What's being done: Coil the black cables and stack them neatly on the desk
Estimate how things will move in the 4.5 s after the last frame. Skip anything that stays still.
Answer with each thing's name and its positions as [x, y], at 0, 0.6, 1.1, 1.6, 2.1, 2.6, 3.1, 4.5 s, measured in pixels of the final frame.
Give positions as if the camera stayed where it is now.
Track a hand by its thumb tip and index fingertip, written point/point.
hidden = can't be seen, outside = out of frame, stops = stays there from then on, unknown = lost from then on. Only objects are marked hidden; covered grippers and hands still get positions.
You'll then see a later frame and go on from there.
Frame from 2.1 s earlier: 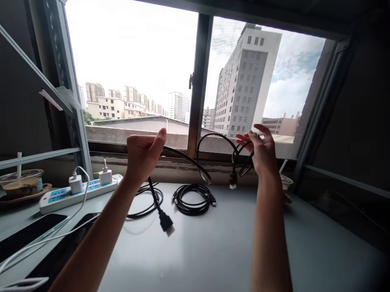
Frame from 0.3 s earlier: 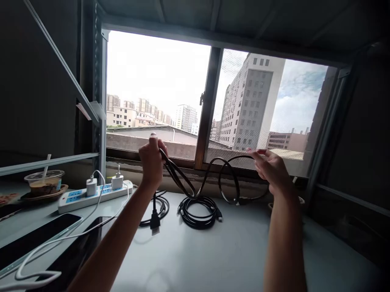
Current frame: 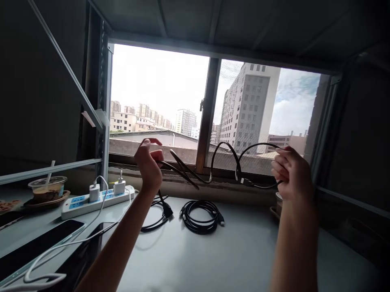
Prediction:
black HDMI cable: [211, 169] [207, 178] [193, 204] [200, 214] [207, 182] [219, 176] [208, 174] [211, 159]
left hand: [145, 142]/[161, 149] [148, 141]/[148, 161] [173, 142]/[164, 161] [193, 151]/[180, 171] [211, 167]/[198, 169] [209, 162]/[210, 160] [199, 161]/[189, 173] [200, 155]/[207, 167]
right hand: [273, 151]/[284, 151] [275, 157]/[273, 149] [210, 169]/[208, 183] [196, 173]/[194, 186] [209, 172]/[205, 156] [223, 165]/[213, 152] [212, 165]/[211, 162] [224, 153]/[223, 145]

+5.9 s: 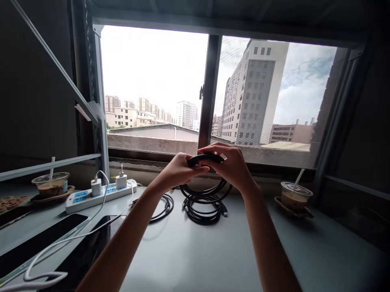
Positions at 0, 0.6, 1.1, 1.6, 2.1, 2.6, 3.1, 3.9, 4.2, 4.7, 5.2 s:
black HDMI cable: [206, 177] [209, 186] [204, 181] [201, 155] [205, 172] [207, 202] [206, 203] stops
left hand: [212, 170]/[196, 174] [215, 182]/[215, 183] [205, 162]/[181, 172] [191, 144]/[183, 159] [201, 171]/[197, 178] [203, 200]/[199, 207] [199, 197]/[194, 202] [199, 192]/[194, 186] [213, 204]/[215, 204] [212, 208]/[214, 202] [216, 209]/[217, 207]
right hand: [200, 161]/[197, 153] [202, 169]/[203, 175] [205, 147]/[197, 160] [213, 152]/[209, 153] [210, 166]/[212, 166] [215, 202]/[219, 204] [209, 200]/[217, 201] [214, 193]/[222, 204] [213, 194]/[220, 204] [213, 194]/[222, 203] [220, 205]/[222, 209]

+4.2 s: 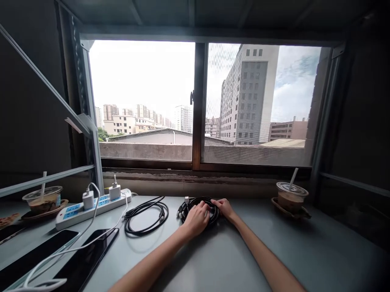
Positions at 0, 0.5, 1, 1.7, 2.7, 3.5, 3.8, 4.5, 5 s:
left hand: [209, 211]/[211, 211] [208, 215]/[210, 208] [212, 216]/[213, 214] [214, 228]/[213, 220] [217, 223]/[211, 222] [217, 221]/[211, 226] [217, 221]/[210, 226] [196, 212]/[185, 199] [195, 208]/[191, 198]
right hand: [210, 200]/[217, 210] [210, 200]/[218, 209] [216, 212]/[218, 216] [217, 213]/[212, 212] [207, 207]/[211, 205] [215, 210]/[213, 209] [220, 207]/[218, 206] [210, 206]/[220, 213] [216, 199]/[222, 213]

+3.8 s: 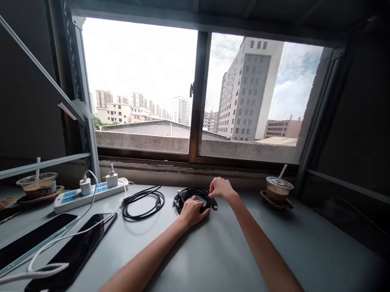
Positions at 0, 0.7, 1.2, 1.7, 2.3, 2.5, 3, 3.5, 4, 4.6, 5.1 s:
black HDMI cable: [143, 204] [143, 204] [143, 204] [140, 205] [149, 205] [149, 204] [147, 198] [169, 194] [197, 224] [233, 261] outside
left hand: [209, 209]/[202, 213] [190, 200]/[180, 189] [189, 197]/[186, 188] [168, 197]/[163, 190] [168, 204]/[168, 192] [169, 200]/[171, 190] [174, 188]/[175, 185] [195, 199]/[197, 199] [228, 256]/[240, 259] [183, 242]/[214, 248] [165, 260]/[175, 244]
right hand: [212, 196]/[210, 195] [203, 195]/[212, 202] [209, 189]/[214, 202] [216, 197]/[219, 200] [215, 197]/[219, 201] [216, 196]/[219, 201] [216, 193]/[219, 198] [223, 179]/[220, 191] [209, 188]/[197, 192] outside outside/[248, 279]

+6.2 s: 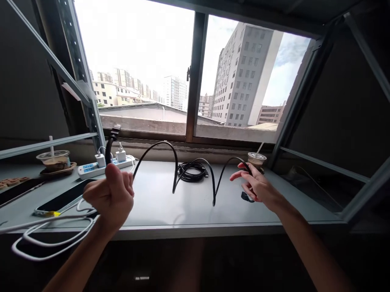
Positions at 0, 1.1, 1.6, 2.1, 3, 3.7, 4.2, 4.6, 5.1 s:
black HDMI cable: [183, 172] [182, 134] [194, 131] [181, 131] [184, 147] [187, 139] [187, 133] [194, 129] [197, 129]
left hand: [118, 170]/[124, 205] [175, 131]/[176, 156] [188, 116]/[192, 132] [187, 119]/[192, 128] [187, 138]/[188, 143] [185, 125]/[181, 132] [184, 122]/[173, 130] [185, 123]/[175, 130] [189, 127]/[180, 137]
right hand: [238, 172]/[235, 169] [186, 130]/[186, 123] [193, 123]/[193, 120] [181, 134]/[175, 124] [191, 137]/[187, 134] [196, 135]/[197, 137] [194, 128]/[194, 135] [206, 119]/[204, 126] [207, 121]/[206, 128]

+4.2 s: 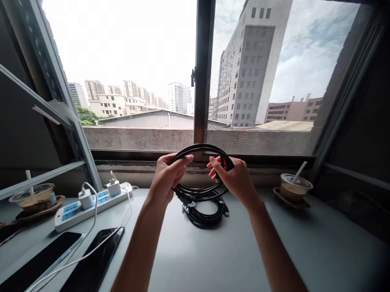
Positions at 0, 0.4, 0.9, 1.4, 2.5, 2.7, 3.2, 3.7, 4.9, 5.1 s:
black HDMI cable: [201, 171] [213, 167] [216, 161] [205, 158] [194, 171] [202, 173] [210, 188] [198, 168] [209, 183] [214, 181]
left hand: [195, 157]/[177, 172] [196, 156]/[180, 171] [201, 158]/[189, 176] [192, 148]/[171, 174] [179, 146]/[164, 169] [191, 149]/[173, 171] [201, 155]/[188, 181] [184, 146]/[171, 167] [200, 171]/[202, 171] [205, 171]/[205, 168]
right hand: [210, 160]/[210, 169] [234, 151]/[230, 159] [233, 150]/[231, 159] [213, 162]/[214, 169] [206, 168]/[204, 184] [220, 153]/[210, 145] [216, 159]/[210, 163] [214, 163]/[213, 146] [214, 160]/[211, 158] [219, 157]/[217, 158]

